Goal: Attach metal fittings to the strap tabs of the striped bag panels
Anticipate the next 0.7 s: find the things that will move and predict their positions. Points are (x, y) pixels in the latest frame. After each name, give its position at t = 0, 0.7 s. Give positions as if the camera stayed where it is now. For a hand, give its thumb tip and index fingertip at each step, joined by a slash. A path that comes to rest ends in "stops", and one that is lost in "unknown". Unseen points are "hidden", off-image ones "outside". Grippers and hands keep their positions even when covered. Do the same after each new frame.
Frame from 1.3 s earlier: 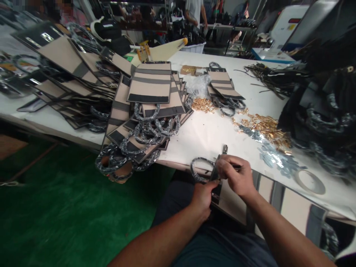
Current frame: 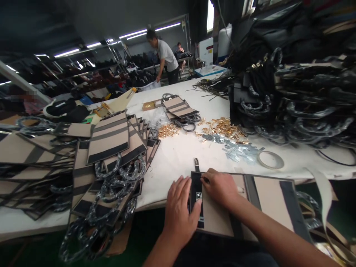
right hand: (203, 179)/(203, 181) (203, 185)/(204, 190)

